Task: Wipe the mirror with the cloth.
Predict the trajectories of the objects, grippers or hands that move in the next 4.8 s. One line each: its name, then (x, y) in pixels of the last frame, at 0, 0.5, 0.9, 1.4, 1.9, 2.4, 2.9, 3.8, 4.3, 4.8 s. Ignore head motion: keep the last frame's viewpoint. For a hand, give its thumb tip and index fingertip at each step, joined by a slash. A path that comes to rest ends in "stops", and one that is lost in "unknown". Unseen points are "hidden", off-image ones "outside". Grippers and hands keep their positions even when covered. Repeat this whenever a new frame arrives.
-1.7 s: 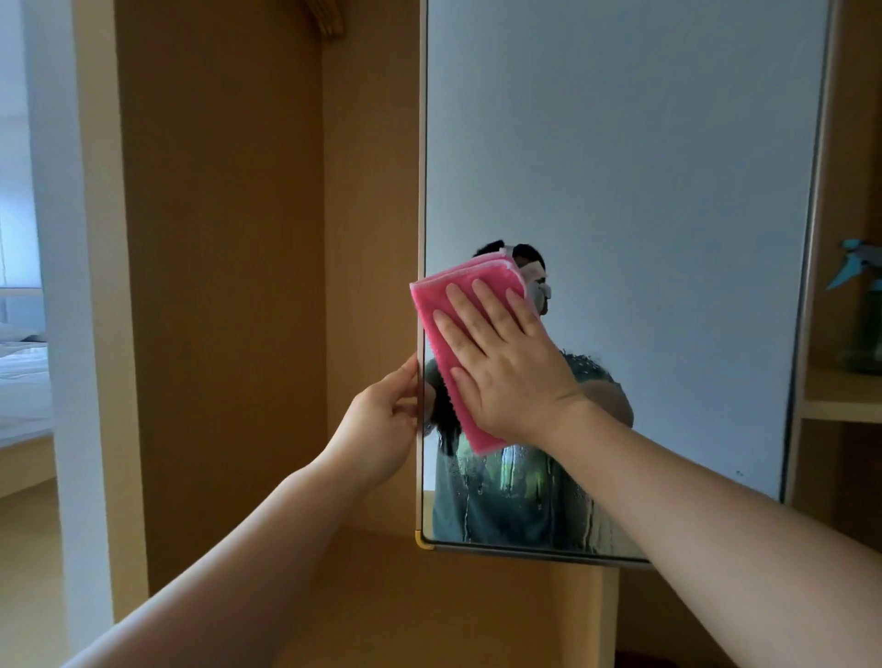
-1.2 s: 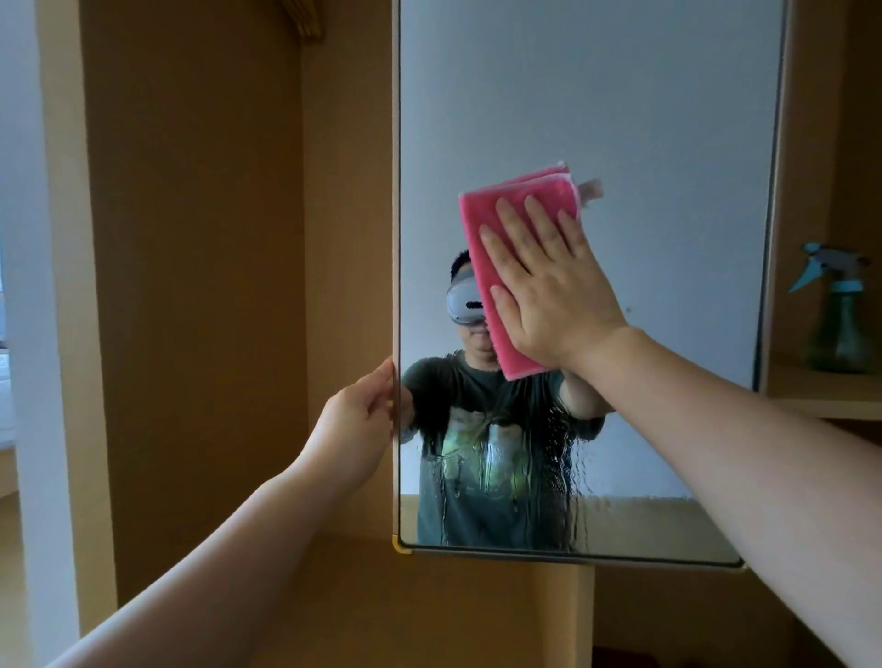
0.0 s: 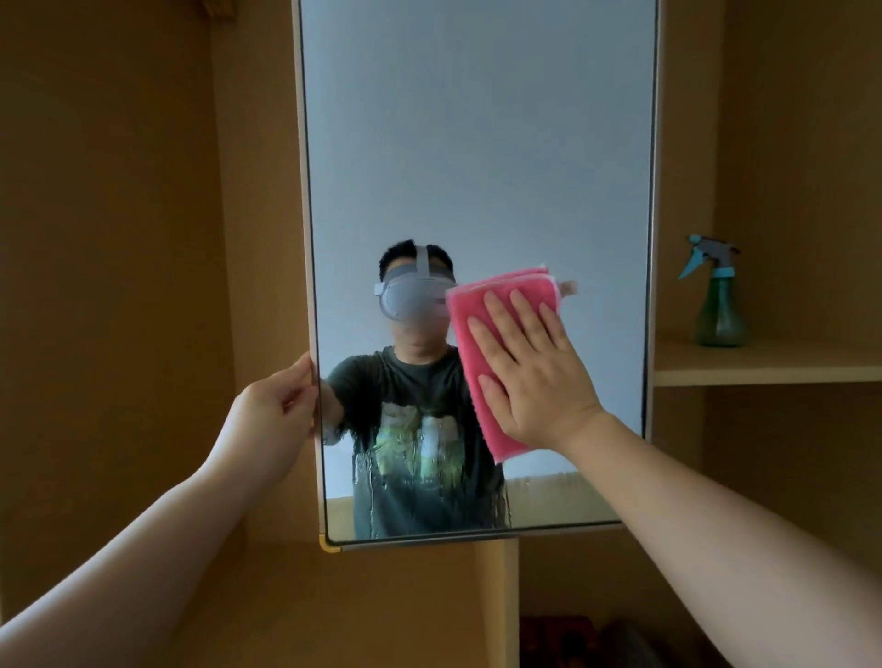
pink cleaning cloth: (513, 361) (579, 290) (603, 327) (603, 446) (597, 451) (570, 451) (495, 459) (426, 469) (385, 480) (368, 496)
left hand: (310, 380)/(338, 378) (310, 385)/(331, 378) (309, 385)/(319, 363) (308, 383)/(323, 366) (311, 384)/(322, 367) (308, 385)/(320, 360) (308, 382)/(327, 373) (308, 386)/(327, 374) (308, 387)/(320, 352) (307, 388)/(318, 350)
right hand: (481, 371)/(477, 311) (542, 284)/(565, 229) (567, 323)/(590, 271) (564, 444)/(576, 388) (553, 450)/(565, 394) (526, 451)/(539, 396) (452, 468)/(460, 406) (384, 481)/(386, 419) (347, 502)/(344, 439) (333, 534)/(321, 469)

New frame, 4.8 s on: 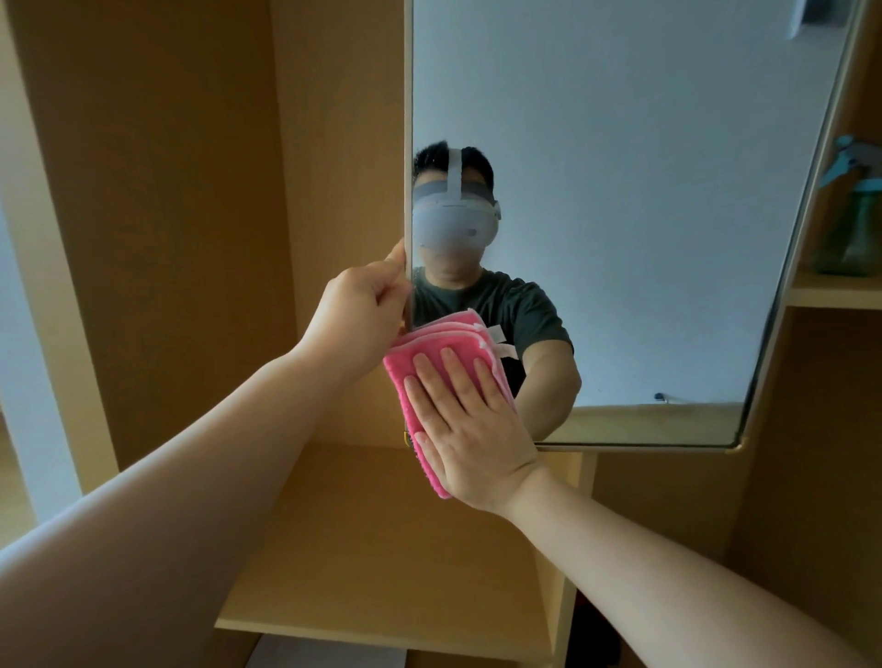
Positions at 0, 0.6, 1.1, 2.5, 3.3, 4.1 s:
pink cleaning cloth: (453, 397) (440, 426) (282, 365) hidden hidden outside
left hand: (400, 279)/(409, 241) (398, 281)/(402, 234) (288, 157)/(305, 151) unknown
right hand: (417, 429)/(409, 366) (428, 463)/(401, 431) (256, 360)/(258, 315) unknown

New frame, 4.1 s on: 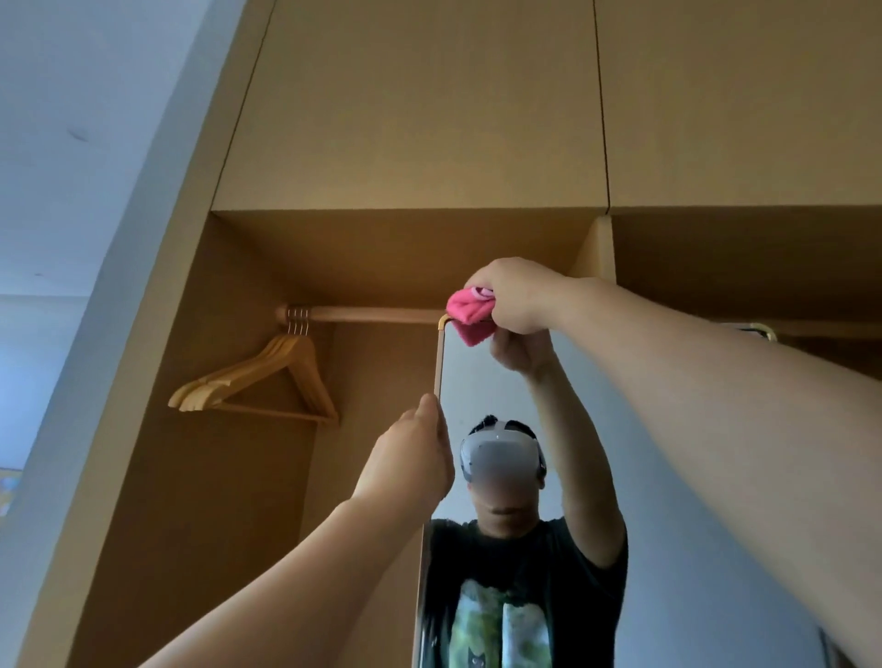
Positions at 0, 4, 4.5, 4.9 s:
pink cleaning cloth: (473, 306) (798, 397) (807, 435) (815, 474)
right hand: (504, 304)/(485, 316) (776, 397)/(775, 377) (786, 436)/(781, 411) (799, 487)/(792, 442)

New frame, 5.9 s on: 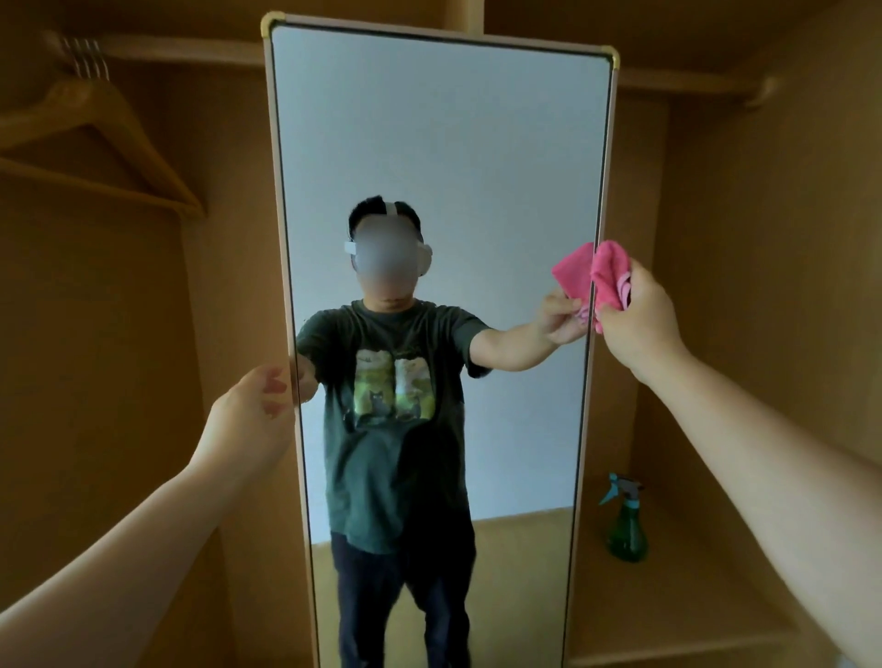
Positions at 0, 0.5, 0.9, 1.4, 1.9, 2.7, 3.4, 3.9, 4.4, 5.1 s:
pink cleaning cloth: (612, 280) (608, 321) (606, 348) (603, 388) (599, 434) (592, 509) (590, 563) (588, 599) (589, 646) outside
left hand: (285, 400)/(281, 367) (282, 452)/(291, 417) (289, 488)/(295, 453) (300, 535)/(300, 497) (303, 572)/(306, 536) (310, 638)/(308, 594) outside/(325, 635) outside outside outside
right hand: (591, 274)/(601, 250) (589, 329)/(601, 290) (587, 363)/(598, 319) (582, 407)/(599, 359) (579, 448)/(593, 405) (580, 523)/(587, 491) (576, 585)/(578, 551) (574, 624)/(576, 581) (575, 666)/(580, 628) outside

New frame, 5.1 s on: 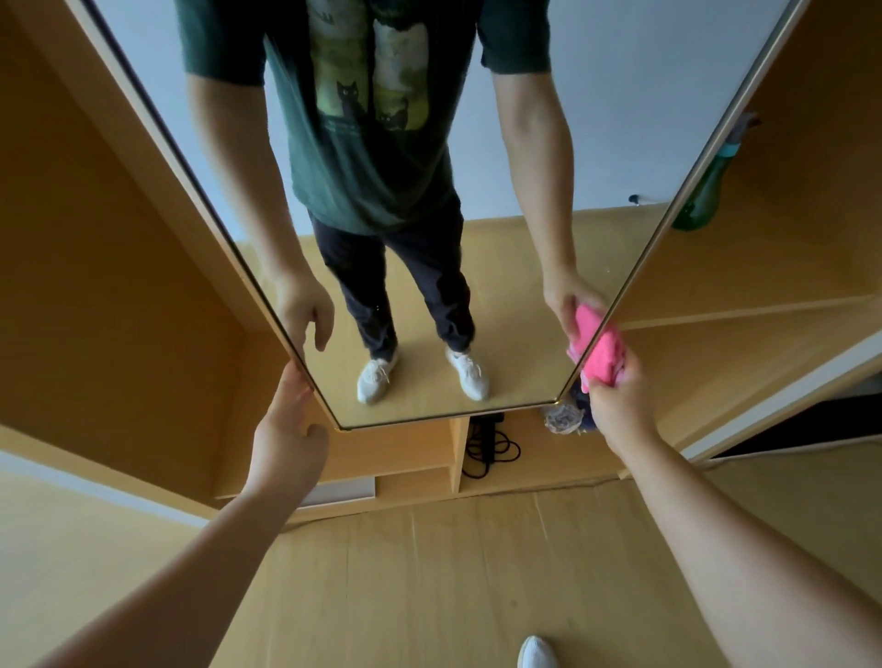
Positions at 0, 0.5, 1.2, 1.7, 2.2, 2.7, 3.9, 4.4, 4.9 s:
pink cleaning cloth: (604, 358) (585, 382) (570, 420) (443, 330) hidden hidden hidden hidden hidden
left hand: (308, 430)/(311, 344) (306, 436)/(305, 359) (320, 449)/(332, 414) (433, 303)/(451, 295) unknown
right hand: (588, 378)/(590, 344) (584, 391)/(576, 371) (564, 451)/(567, 388) (426, 342)/(377, 247) unknown

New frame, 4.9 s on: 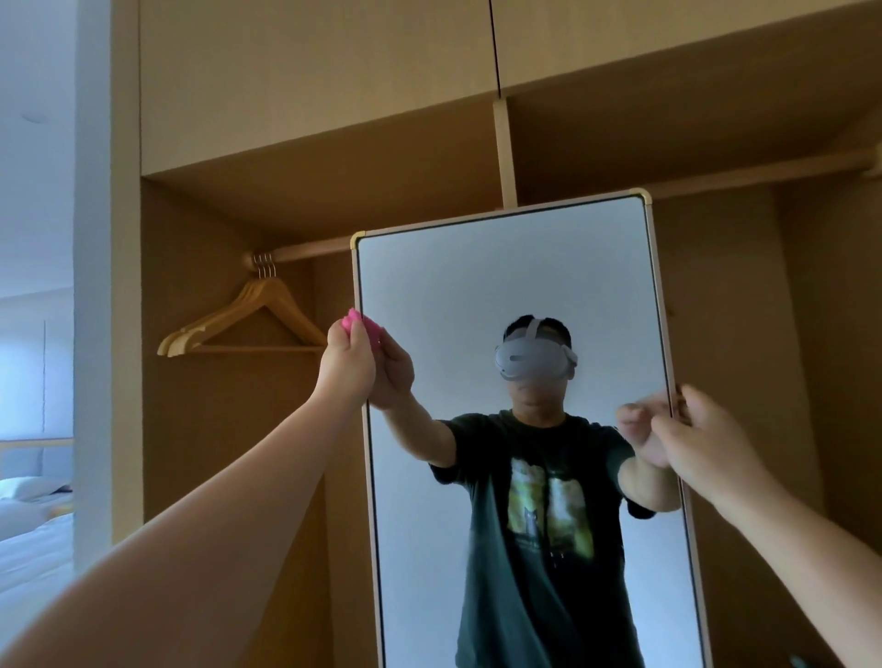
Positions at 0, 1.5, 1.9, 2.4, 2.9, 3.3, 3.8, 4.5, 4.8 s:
pink cleaning cloth: (351, 326) (355, 403) (357, 427) (361, 468) (362, 502) (366, 533) (368, 588) (373, 658) outside
left hand: (355, 311)/(359, 319) (360, 387)/(367, 395) (360, 410)/(366, 414) (363, 451)/(373, 458) (367, 487)/(374, 486) (369, 521)/(377, 516) (373, 575)/(381, 569) (375, 641)/(379, 622) (378, 665)/(380, 644)
right hand: (663, 418)/(650, 418) (652, 516)/(660, 496) (660, 537)/(665, 535) (666, 578)/(672, 575) (675, 608)/(682, 610) (698, 663)/(689, 629) outside outside outside

